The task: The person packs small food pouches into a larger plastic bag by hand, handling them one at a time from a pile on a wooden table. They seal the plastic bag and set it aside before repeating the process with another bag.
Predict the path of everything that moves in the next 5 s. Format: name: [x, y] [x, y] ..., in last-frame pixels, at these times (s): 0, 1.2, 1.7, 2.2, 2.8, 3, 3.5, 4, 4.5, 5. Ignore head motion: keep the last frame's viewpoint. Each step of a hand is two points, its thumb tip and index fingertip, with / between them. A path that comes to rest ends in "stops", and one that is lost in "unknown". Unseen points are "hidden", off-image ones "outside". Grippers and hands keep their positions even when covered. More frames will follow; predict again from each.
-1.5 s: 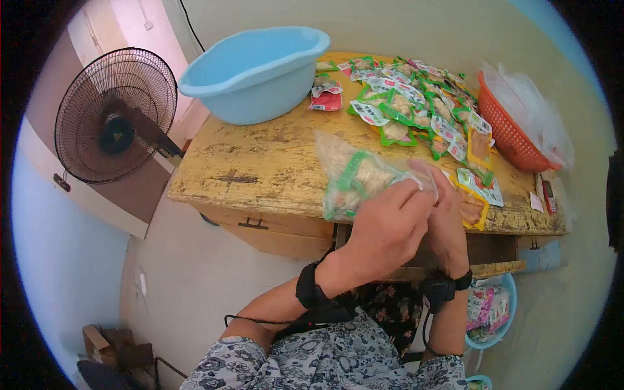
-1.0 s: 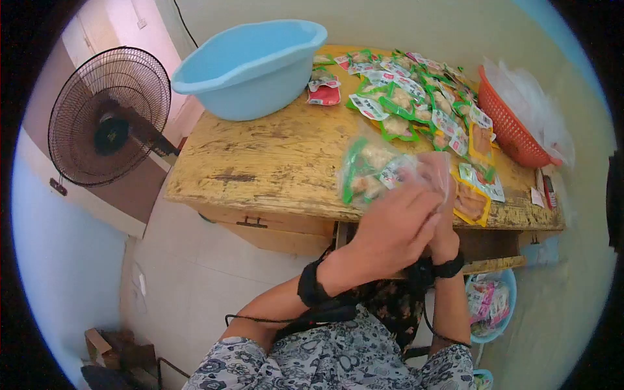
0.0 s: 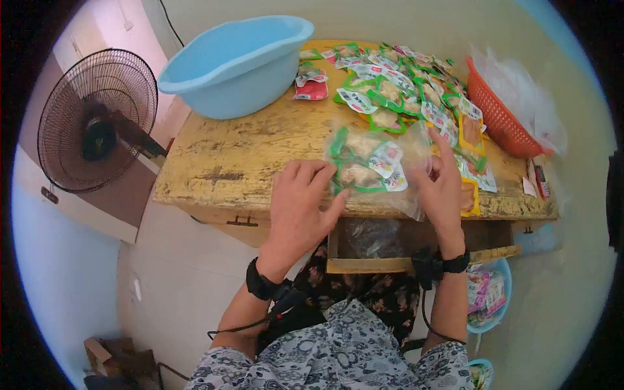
clear zip plastic bag: [380, 168] [361, 171] [362, 169] [365, 172] [359, 174] [356, 175] [348, 167] [341, 172] [361, 175] [361, 175]
green-edged food pouch: [369, 177] [341, 184] [345, 175] [339, 187] [345, 194] [342, 193] [323, 186] stops
green-edged food pouch: [366, 150] [332, 155] [332, 142] [342, 149] [340, 149] [339, 149] [328, 146] [319, 151] stops
left hand: [344, 194]/[334, 168] [316, 192]/[320, 177] [347, 180]/[345, 155] [340, 210]/[341, 174] [328, 215]/[348, 192] [318, 213]/[344, 192] [317, 196]/[278, 121] [308, 208]/[307, 140] [316, 151]/[311, 109] [347, 98]/[339, 81]
right hand: [411, 168]/[432, 132] [425, 175]/[427, 153] [400, 201]/[397, 194] [403, 204]/[399, 196] [369, 187]/[361, 165] [372, 183]/[363, 158] [357, 183]/[337, 154] [360, 180]/[343, 141] [403, 196]/[399, 175] [416, 207]/[417, 189]

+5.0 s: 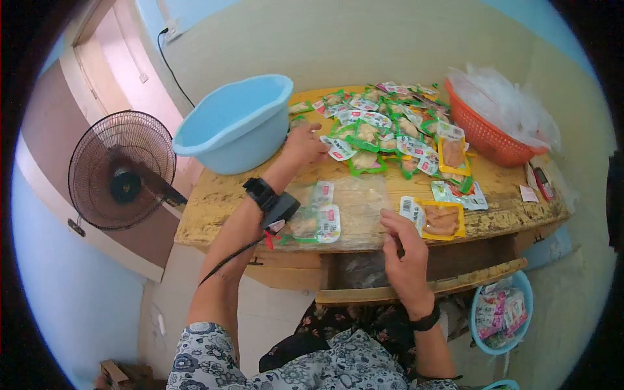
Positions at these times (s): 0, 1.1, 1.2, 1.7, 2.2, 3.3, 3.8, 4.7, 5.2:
green-edged food pouch: [368, 131] [368, 131] [368, 131] [367, 130] [382, 176] [401, 247] [397, 277] [397, 282] [397, 267]
left hand: [327, 147]/[321, 132] [323, 143]/[318, 119] [339, 141]/[334, 114] [375, 143]/[363, 125] [361, 186]/[371, 178] [398, 255]/[393, 248] [393, 284]/[388, 269] [394, 274]/[396, 270] [386, 277]/[388, 253]
right hand: [388, 238]/[384, 221] [386, 244]/[381, 228] [386, 243]/[382, 228] [387, 245]/[382, 231] [413, 225]/[426, 201] [416, 253]/[430, 229] [390, 292]/[398, 282] [389, 296]/[393, 276] [399, 282]/[404, 264]

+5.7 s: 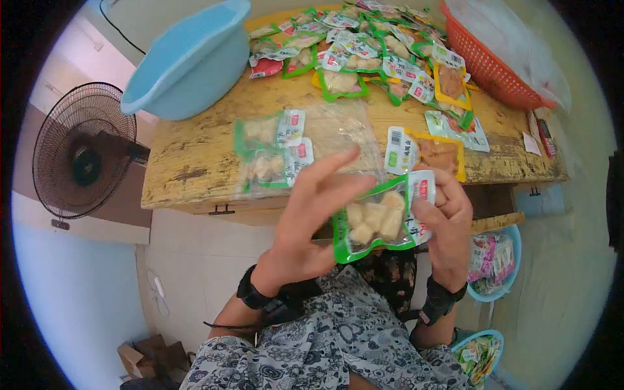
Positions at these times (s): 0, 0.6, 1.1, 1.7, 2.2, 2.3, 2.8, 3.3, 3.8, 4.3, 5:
clear zip plastic bag: [308, 144] [308, 144] [308, 144] [305, 145] [303, 149] [300, 150] [288, 150] [281, 153] [294, 153] [308, 150] [312, 129]
green-edged food pouch: [275, 166] [275, 166] [275, 166] [271, 168] [263, 172] [264, 173] [250, 178] [243, 182] [259, 181] [280, 188] [280, 157]
green-edged food pouch: [269, 131] [269, 131] [269, 131] [270, 132] [273, 133] [274, 134] [262, 137] [247, 140] [249, 133] hidden hidden
green-edged food pouch: [382, 216] [386, 225] [434, 166] [450, 182] [409, 163] [399, 164] [335, 146] [327, 143] [298, 145] [287, 138] [281, 119]
left hand: [368, 232]/[366, 173] [358, 236]/[347, 174] [342, 183]/[318, 156] [364, 156]/[351, 154] [355, 167]/[348, 164] [357, 172]/[352, 169] [366, 183]/[360, 172] [363, 196]/[356, 178] [363, 191]/[356, 170] [278, 157]/[228, 110] [276, 134]/[240, 94]
right hand: [414, 205]/[417, 169] [414, 225]/[416, 196] [461, 181]/[461, 170] [473, 196]/[475, 191] [436, 173]/[435, 164] [426, 168]/[425, 161] [375, 159]/[365, 145] [373, 156]/[365, 137] [335, 156]/[336, 138] [318, 135]/[335, 132] [359, 134]/[357, 127]

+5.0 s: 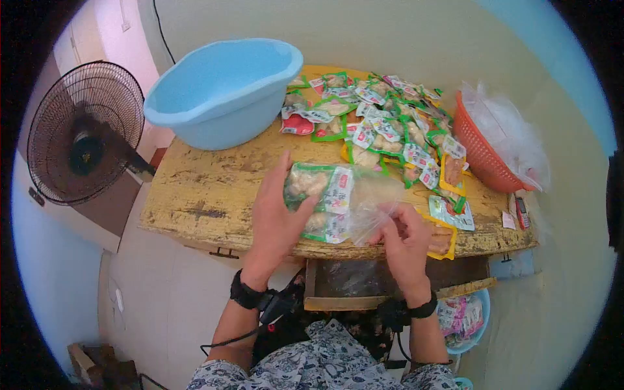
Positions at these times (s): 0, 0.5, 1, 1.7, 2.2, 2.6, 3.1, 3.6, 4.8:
clear zip plastic bag: [346, 203] [340, 205] [344, 206] [344, 206] [344, 206] [344, 206] [345, 208] [342, 211] [335, 222]
green-edged food pouch: [322, 225] [320, 230] [318, 236] [318, 236] [318, 236] [318, 236] [318, 236] [305, 239] hidden
green-edged food pouch: [386, 140] [387, 139] [396, 129] [362, 218] [392, 247] [429, 219] [412, 221] [395, 210] [323, 227]
left hand: [312, 199]/[287, 153] [309, 202]/[284, 159] [293, 204]/[273, 171] [354, 239]/[358, 213] [396, 269]/[390, 240] [384, 234]/[373, 202] [380, 234]/[382, 229] [390, 244]/[392, 236] [293, 221]/[270, 191]
right hand: [384, 214]/[383, 207] [400, 157]/[400, 148] [421, 153]/[421, 155] [441, 220]/[451, 199] [420, 255]/[416, 241] [448, 229]/[446, 221] [425, 231]/[423, 225] [411, 220]/[410, 217] [346, 241]/[344, 239]

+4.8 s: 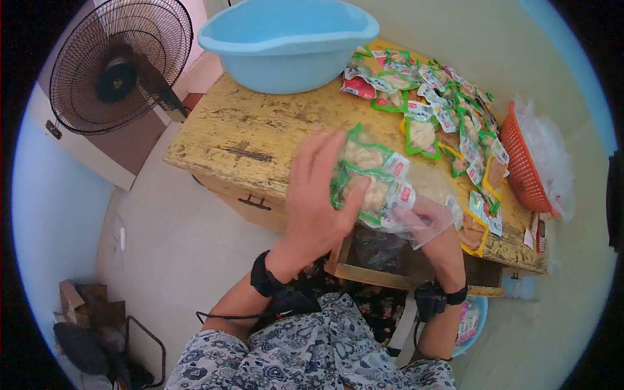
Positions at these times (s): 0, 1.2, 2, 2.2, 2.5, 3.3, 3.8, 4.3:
clear zip plastic bag: [392, 190] [393, 174] [389, 132] [384, 130] [401, 139] [422, 159] [418, 157] [417, 172]
green-edged food pouch: [372, 158] [373, 149] [399, 152] [407, 149] [426, 156] [421, 175] [429, 183] [426, 180]
green-edged food pouch: [374, 194] [376, 190] [355, 161] [356, 168] [380, 177] [386, 179] [382, 176] [378, 175]
left hand: [358, 178]/[343, 140] [366, 205]/[358, 167] [376, 183]/[358, 147] [378, 189]/[365, 153] [391, 194]/[393, 155] [388, 204]/[386, 163] [381, 204]/[385, 166] [393, 204]/[387, 158]
right hand: [397, 213]/[392, 210] [436, 158]/[443, 107] [456, 143]/[489, 95] [417, 185]/[440, 145] [420, 201]/[447, 167] [419, 205]/[430, 169] [423, 189]/[421, 169] [413, 195]/[428, 169]

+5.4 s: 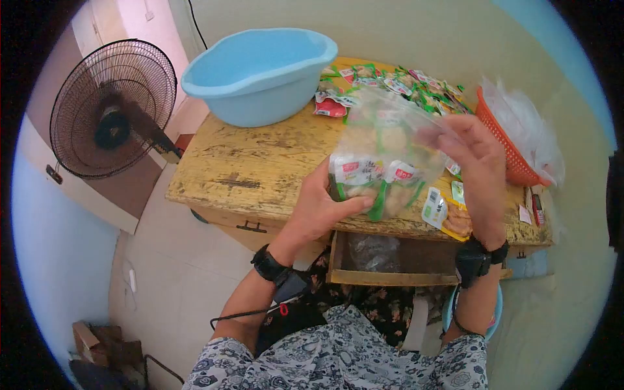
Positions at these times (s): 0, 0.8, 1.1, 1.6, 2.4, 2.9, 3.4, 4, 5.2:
green-edged food pouch: [402, 187] [401, 187] [402, 189] [392, 179] [399, 179] [400, 185] stops
left hand: [373, 201]/[359, 158] [368, 201]/[359, 157] [364, 168]/[352, 126] [342, 93]/[345, 92] [396, 98]/[389, 74] [400, 108]/[391, 99] [328, 91]/[319, 88] [344, 142]/[339, 91] [348, 157]/[349, 150]
right hand: [440, 141]/[436, 114] [449, 128]/[435, 125] [448, 127]/[436, 121] [460, 120]/[452, 123] [459, 117]/[455, 119] [461, 124]/[464, 137] [465, 132]/[463, 138] [476, 136]/[472, 138] [426, 165]/[423, 163]

